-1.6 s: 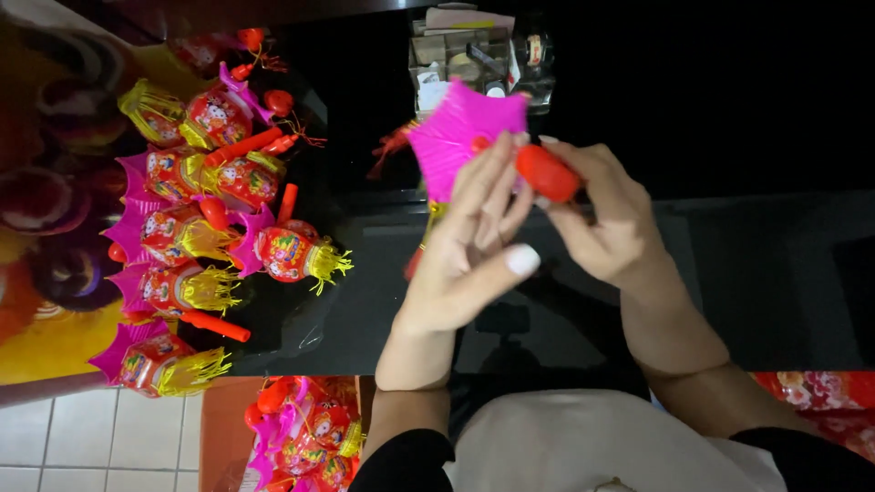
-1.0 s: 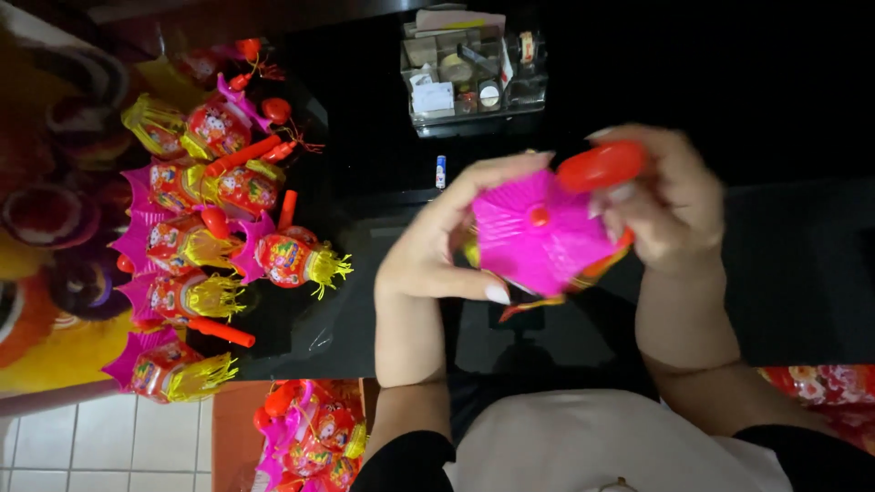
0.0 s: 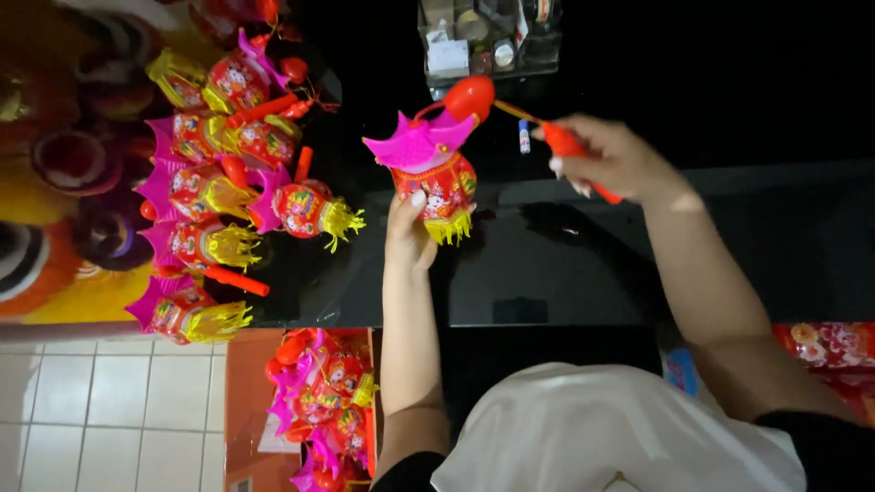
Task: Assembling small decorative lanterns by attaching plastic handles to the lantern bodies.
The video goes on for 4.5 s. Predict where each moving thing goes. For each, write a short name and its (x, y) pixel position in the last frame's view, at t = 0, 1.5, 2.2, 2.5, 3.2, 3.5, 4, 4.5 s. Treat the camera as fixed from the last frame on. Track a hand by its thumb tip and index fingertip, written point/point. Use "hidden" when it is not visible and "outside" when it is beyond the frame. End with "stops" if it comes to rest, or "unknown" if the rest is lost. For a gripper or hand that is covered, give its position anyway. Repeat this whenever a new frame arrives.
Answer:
red lantern with pink roof and yellow tassel: (433, 180) (486, 181) (487, 181) (486, 184) (485, 183) (492, 184) (498, 202) (526, 248)
red plastic tube handle: (580, 161) (570, 172) (576, 171) (574, 172) (573, 178) (565, 182) (567, 184) (592, 211)
left hand: (423, 190)/(430, 162) (469, 191)/(486, 174) (477, 188)/(493, 174) (476, 189)/(491, 176) (468, 186)/(486, 181) (489, 207)/(493, 182) (505, 241)/(497, 191) (493, 302)/(515, 273)
right hand: (554, 166)/(541, 133) (569, 157)/(551, 165) (574, 149)/(553, 156) (577, 150)/(553, 164) (570, 159)/(553, 170) (563, 167)/(550, 165) (560, 190)/(555, 171) (604, 238)/(573, 255)

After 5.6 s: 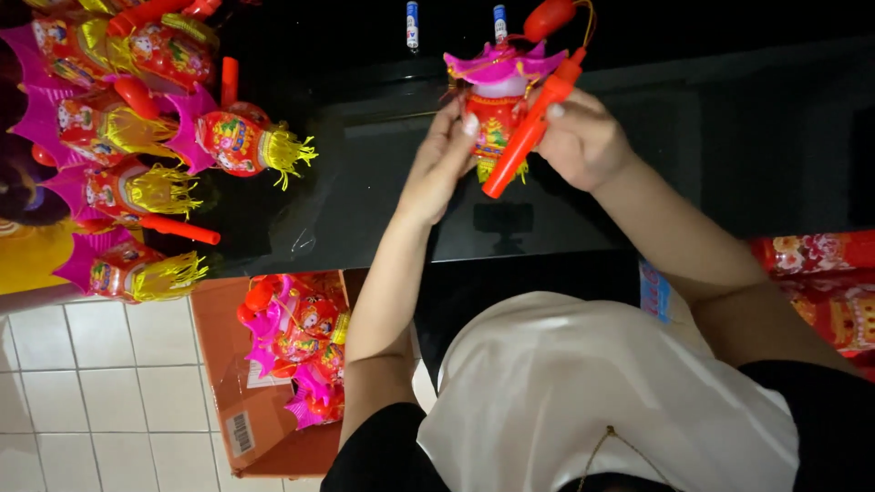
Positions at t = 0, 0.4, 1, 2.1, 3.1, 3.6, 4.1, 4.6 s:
red lantern with pink roof and yellow tassel: (498, 116) (481, 124) (464, 128) (350, 105) stops
red plastic tube handle: (528, 131) (534, 145) (536, 130) (544, 101) (526, 68) stops
left hand: (471, 125)/(475, 94) (457, 112)/(470, 103) (470, 123)/(471, 113) (530, 61)/(518, 44) (484, 56)/(481, 38) (483, 56)/(480, 38) stops
right hand: (550, 108)/(531, 103) (556, 120)/(532, 120) (529, 110)/(510, 90) (538, 88)/(524, 86) (546, 77)/(544, 81) stops

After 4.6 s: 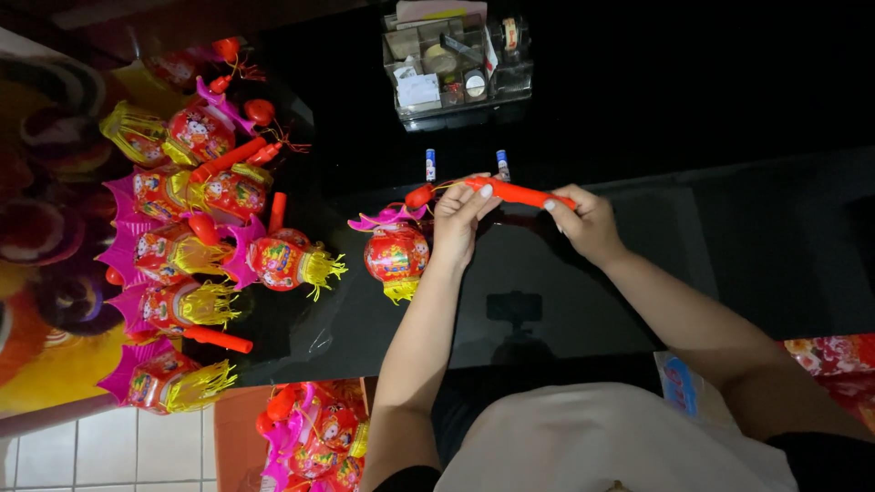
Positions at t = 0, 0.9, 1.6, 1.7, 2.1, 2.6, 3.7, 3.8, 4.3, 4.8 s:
red plastic tube handle: (528, 195) (533, 195) (531, 189) (526, 182) (486, 199) (483, 209) (499, 212) (502, 204) stops
blue and white AA battery: (502, 164) (502, 164) (502, 164) (502, 164) (502, 164) (502, 167) (524, 160) (524, 163) (525, 171) (520, 182)
left hand: (491, 187)/(488, 173) (490, 188)/(487, 178) (454, 176)/(462, 184) (460, 175)/(469, 182) (478, 179)/(477, 169) (505, 191)/(492, 171) (516, 210)/(490, 179) (525, 215)/(500, 188) (526, 213)/(506, 190) (529, 215)/(511, 195)
right hand: (546, 203)/(546, 206) (541, 204)/(548, 187) (545, 202)/(544, 179) (546, 201)/(544, 176) (518, 216)/(511, 198) (499, 189)/(501, 160) (538, 148)/(545, 138) (538, 152)/(547, 144) (535, 154)/(541, 150) (527, 164)/(532, 160)

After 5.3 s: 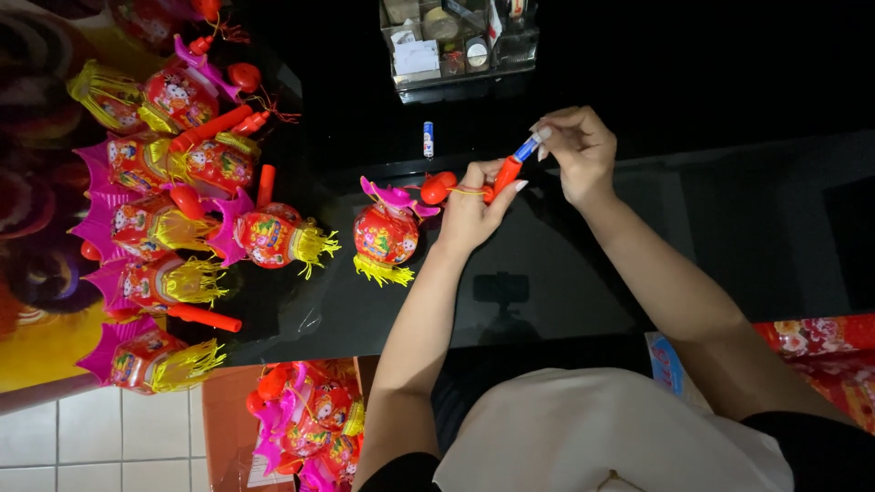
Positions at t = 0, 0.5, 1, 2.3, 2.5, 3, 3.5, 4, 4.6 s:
red plastic tube handle: (503, 179) (492, 173) (474, 170) (481, 170) (480, 168) (501, 174) (507, 179) stops
blue and white AA battery: (428, 138) (428, 138) (427, 140) hidden hidden (544, 125) (535, 132) (524, 144) (526, 145)
left hand: (526, 185)/(506, 165) (511, 177)/(491, 159) (487, 171)/(464, 154) (497, 170)/(478, 154) (496, 168)/(477, 155) (513, 181)/(500, 161) (523, 186)/(510, 170) stops
right hand: (541, 127)/(545, 126) (522, 133)/(510, 130) (427, 158)/(418, 111) (505, 167)/(507, 171) (509, 169)/(506, 169) (550, 118)/(558, 95) (541, 131)/(546, 108) (526, 143)/(530, 121) (529, 143)/(534, 121)

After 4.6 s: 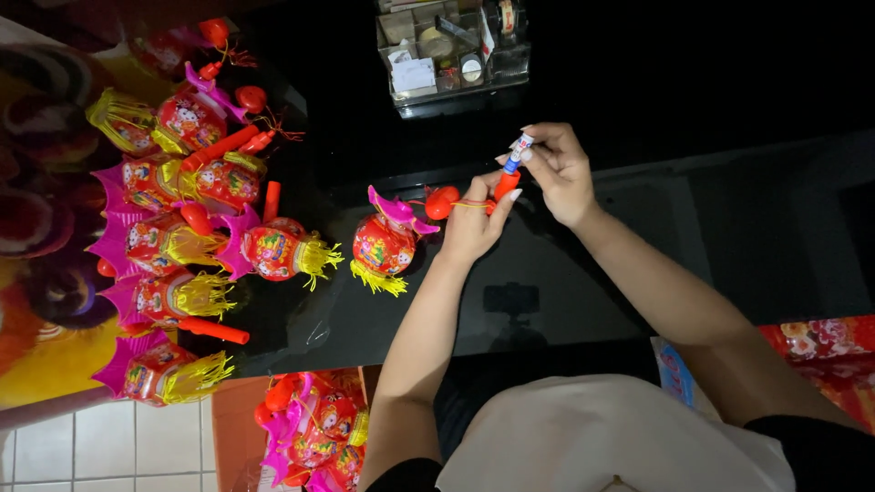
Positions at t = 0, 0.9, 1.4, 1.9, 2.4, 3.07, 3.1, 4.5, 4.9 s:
red plastic tube handle: (505, 187) (509, 189) (501, 185) (478, 185) (520, 159) (508, 190) (508, 189) (512, 193) (518, 199)
blue and white AA battery: (518, 153) (515, 154) (516, 156) (473, 153) (501, 131) hidden hidden hidden hidden
left hand: (521, 193)/(508, 177) (525, 197)/(512, 181) (514, 191)/(500, 176) (477, 171)/(469, 157) (435, 160)/(457, 149) (459, 168)/(462, 151) (456, 168)/(458, 151) (484, 182)/(476, 158) (489, 179)/(485, 153)
right hand: (522, 151)/(526, 130) (515, 157)/(519, 129) (517, 161)/(521, 132) (493, 183)/(488, 156) (525, 184)/(519, 158) (508, 202)/(500, 175) (507, 203)/(499, 176) (509, 206)/(511, 188) (517, 192)/(505, 185)

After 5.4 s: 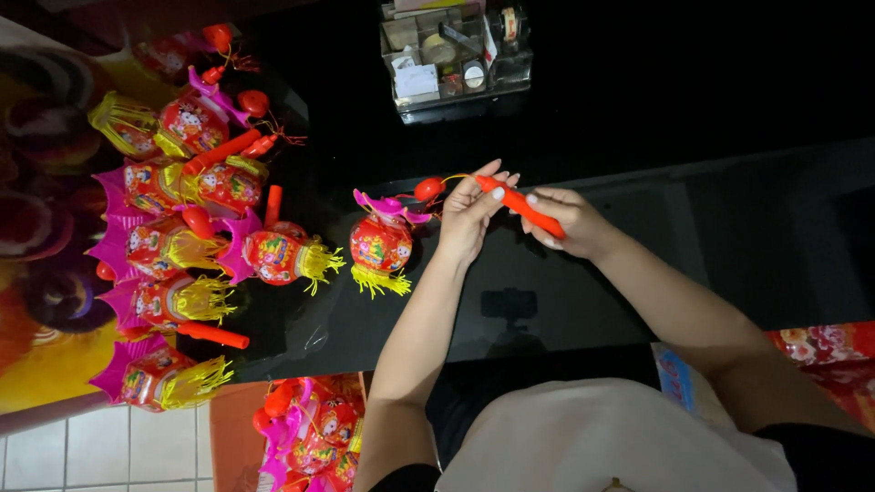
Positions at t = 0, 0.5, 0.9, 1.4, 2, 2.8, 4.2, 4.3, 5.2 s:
red lantern with pink roof and yellow tassel: (381, 242) (381, 242) (381, 242) (381, 242) (381, 242) (381, 242) (381, 242) (381, 242) (469, 236)
red plastic tube handle: (530, 212) (532, 215) (525, 202) (525, 211) (536, 218) (520, 206) (541, 204) (551, 209) (550, 211)
left hand: (504, 191)/(496, 163) (504, 194)/(496, 169) (502, 188)/(491, 168) (503, 194)/(494, 171) (510, 200)/(506, 175) (510, 195)/(504, 179) (526, 256)/(511, 202) (496, 245)/(481, 219) (444, 228)/(460, 222)
right hand: (529, 198)/(516, 207) (531, 202)/(518, 218) (520, 212)/(518, 199) (519, 215)/(515, 193) (532, 199)/(514, 215) (519, 209)/(511, 216) (531, 204)/(532, 207) (534, 199)/(533, 205) (556, 191)/(540, 193)

